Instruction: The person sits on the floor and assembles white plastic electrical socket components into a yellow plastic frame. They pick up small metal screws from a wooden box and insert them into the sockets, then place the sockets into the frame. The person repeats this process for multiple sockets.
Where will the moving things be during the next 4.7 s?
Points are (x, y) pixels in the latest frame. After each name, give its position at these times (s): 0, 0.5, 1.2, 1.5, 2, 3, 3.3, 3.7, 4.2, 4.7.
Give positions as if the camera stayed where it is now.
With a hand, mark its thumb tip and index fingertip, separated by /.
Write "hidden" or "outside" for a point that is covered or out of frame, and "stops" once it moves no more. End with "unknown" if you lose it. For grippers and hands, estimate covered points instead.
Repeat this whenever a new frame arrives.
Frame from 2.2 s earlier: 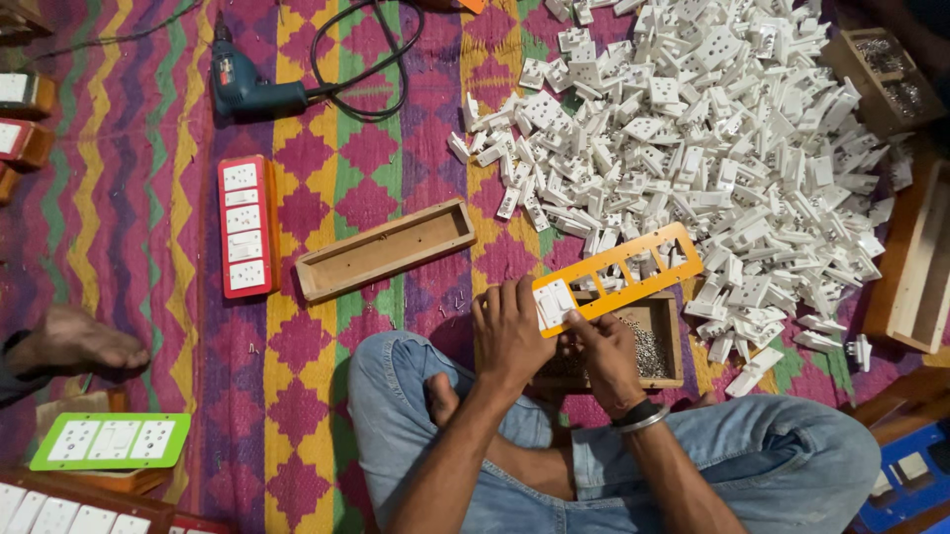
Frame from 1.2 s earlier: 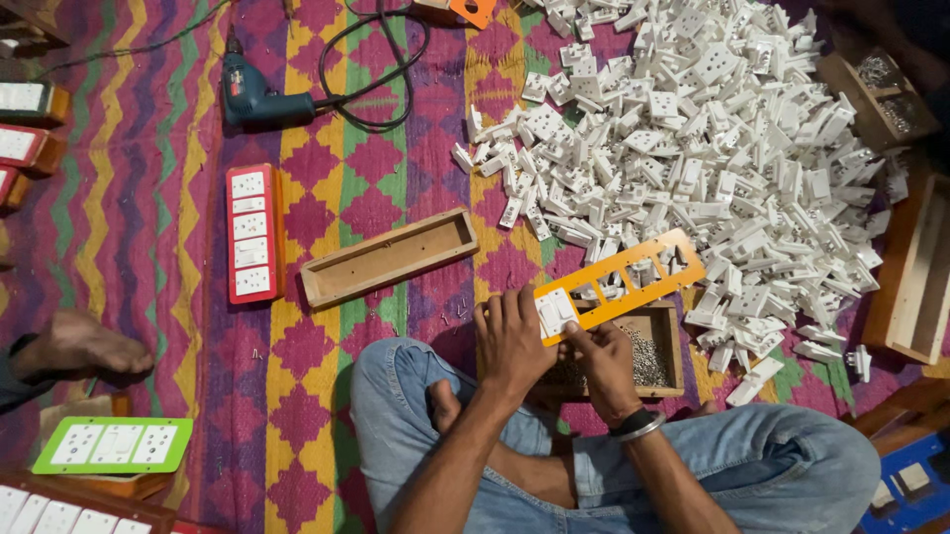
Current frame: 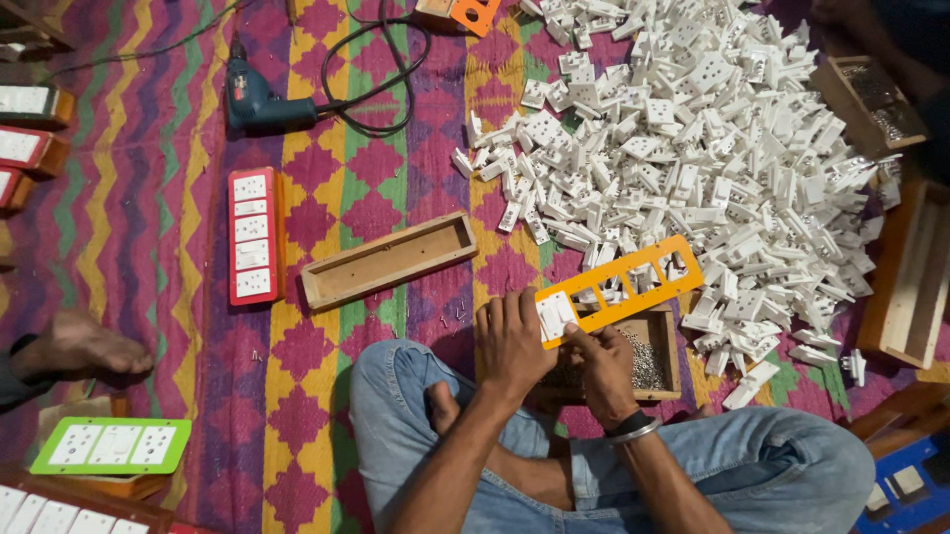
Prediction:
yellow plastic frame with white sockets: (607, 294) (563, 258) (580, 279) (591, 286) (601, 290) (605, 290) (604, 291) (610, 287) (573, 266) (582, 271)
left hand: (554, 325)/(530, 290) (527, 304)/(489, 272) (535, 317)/(504, 277) (533, 325)/(519, 282) (548, 328)/(530, 288) (549, 330)/(532, 292) (552, 329)/(532, 293) (556, 328)/(533, 292) (534, 309)/(501, 275) (537, 310)/(509, 273)
right hand: (571, 327)/(571, 330) (553, 357)/(555, 346) (562, 353)/(566, 347) (566, 334)/(564, 336) (561, 332)/(562, 329) (560, 329)/(560, 341) (560, 329)/(556, 336) (565, 332)/(562, 342) (545, 358)/(553, 348) (568, 345)/(572, 340)

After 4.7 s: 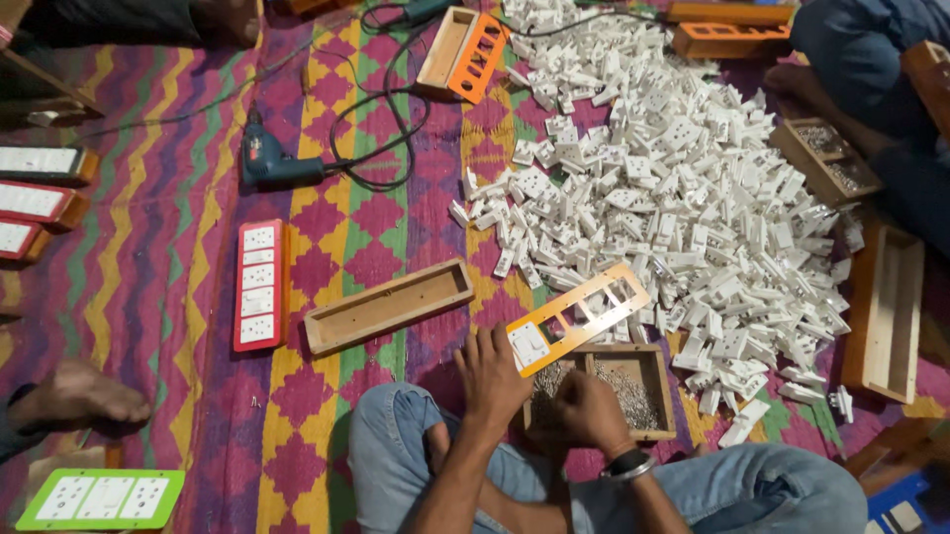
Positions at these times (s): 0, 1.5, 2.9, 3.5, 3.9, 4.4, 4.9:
yellow plastic frame with white sockets: (567, 323) (567, 333) (560, 330) (575, 345) (595, 365) (598, 371) (601, 372)
left hand: (526, 362)/(499, 326) (528, 366)/(499, 329) (520, 366)/(493, 329) (522, 380)/(512, 339) (532, 387)/(536, 348) (529, 394)/(540, 351) (534, 393)/(541, 355)
right hand: (557, 397)/(562, 392) (532, 415)/(532, 397) (536, 416)/(537, 405) (572, 376)/(561, 368) (566, 367)/(561, 367) stops

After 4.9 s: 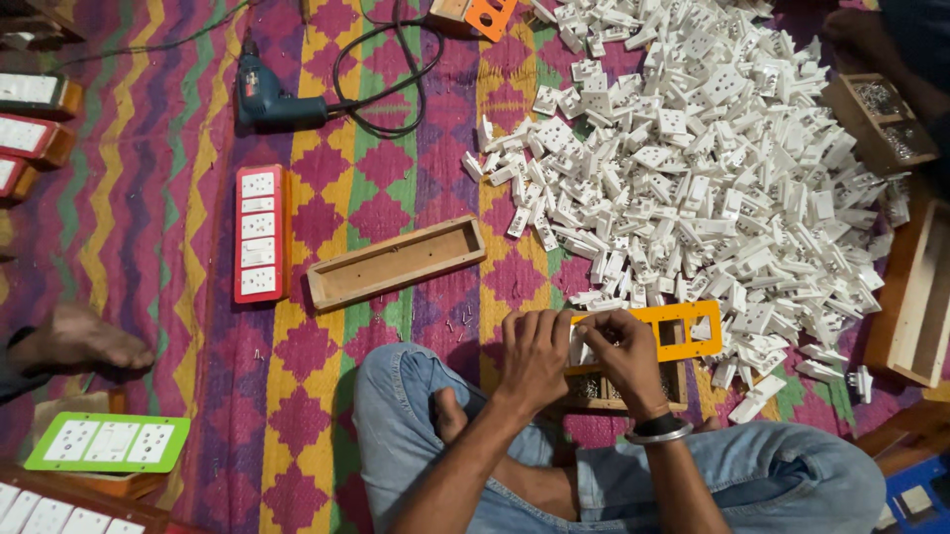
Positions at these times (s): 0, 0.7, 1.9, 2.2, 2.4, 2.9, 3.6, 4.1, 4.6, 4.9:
yellow plastic frame with white sockets: (625, 335) (620, 310) (619, 292) (634, 297) (644, 301) (629, 284) (580, 256) (582, 264) (604, 272) (605, 275)
left hand: (552, 353)/(563, 315) (574, 347)/(549, 299) (541, 328)/(540, 320) (561, 337)/(555, 308) (603, 393)/(614, 332) (591, 342)/(599, 302) (520, 295)/(548, 292) (519, 299)/(553, 296) (536, 309)/(558, 300) (542, 311)/(562, 302)
right hand: (582, 330)/(585, 330) (625, 320)/(636, 330) (618, 320)/(642, 307) (642, 310)/(659, 303) (654, 309)/(671, 303) (653, 305)/(652, 297) (618, 350)/(619, 349) (616, 327)/(616, 328) (595, 318)/(589, 319) (596, 318)/(588, 318)

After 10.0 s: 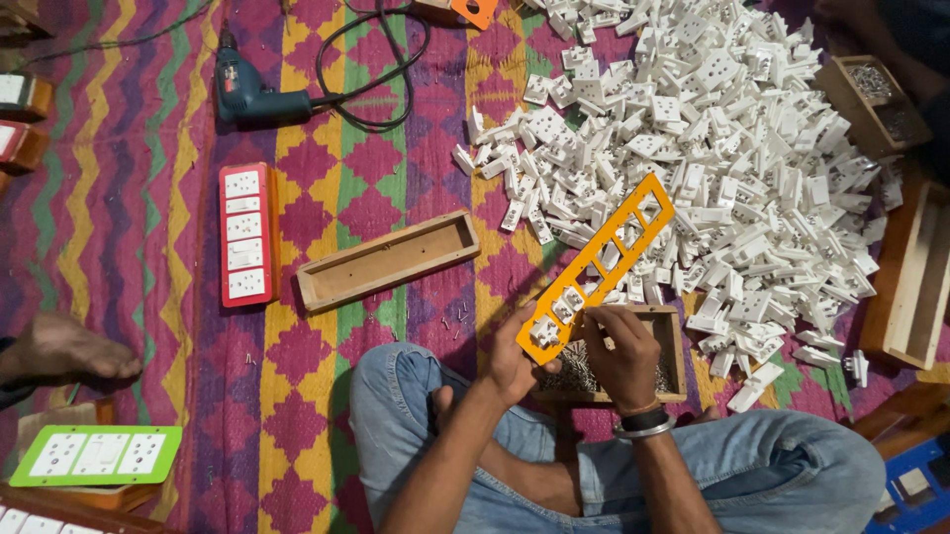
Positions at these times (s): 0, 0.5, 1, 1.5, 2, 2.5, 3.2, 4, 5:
yellow plastic frame with white sockets: (595, 270) (596, 270) (598, 270) (606, 270) (587, 260) (571, 256) (574, 259) (591, 271) (618, 283)
left hand: (528, 304)/(557, 301) (533, 305)/(556, 301) (539, 307)/(560, 292) (546, 313)/(565, 292) (516, 297)/(554, 295) (507, 291)/(547, 289) (516, 291)/(553, 288) (537, 300)/(552, 289) (562, 320)/(581, 292)
right hand: (589, 316)/(593, 309) (587, 315)/(591, 308) (585, 315)/(592, 309) (592, 309)/(594, 317) (595, 320)/(592, 290) (594, 320)/(579, 306) (624, 349)/(620, 345) (620, 349)/(619, 350) (601, 310)/(600, 305)

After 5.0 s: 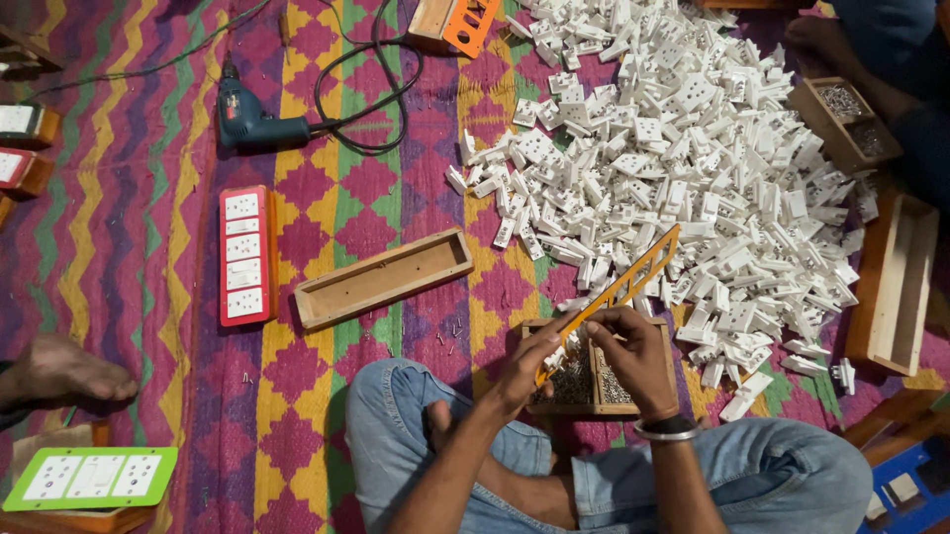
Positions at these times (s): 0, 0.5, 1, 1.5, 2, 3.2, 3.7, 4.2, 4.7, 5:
yellow plastic frame with white sockets: (607, 301) (613, 300) (608, 297) (610, 298) (619, 291) (590, 291) stops
left hand: (554, 337)/(572, 311) (560, 334)/(576, 306) (560, 333)/(576, 307) (562, 336)/(579, 309) (565, 334)/(580, 306) (537, 318)/(550, 313) (527, 319)/(542, 305) (531, 323)/(548, 312) stops
right hand: (591, 328)/(591, 323) (599, 311)/(599, 310) (593, 316)/(595, 317) (601, 314)/(600, 320) (601, 311)/(601, 317) (615, 366)/(616, 367) (598, 338)/(595, 337) (580, 337)/(574, 337) stops

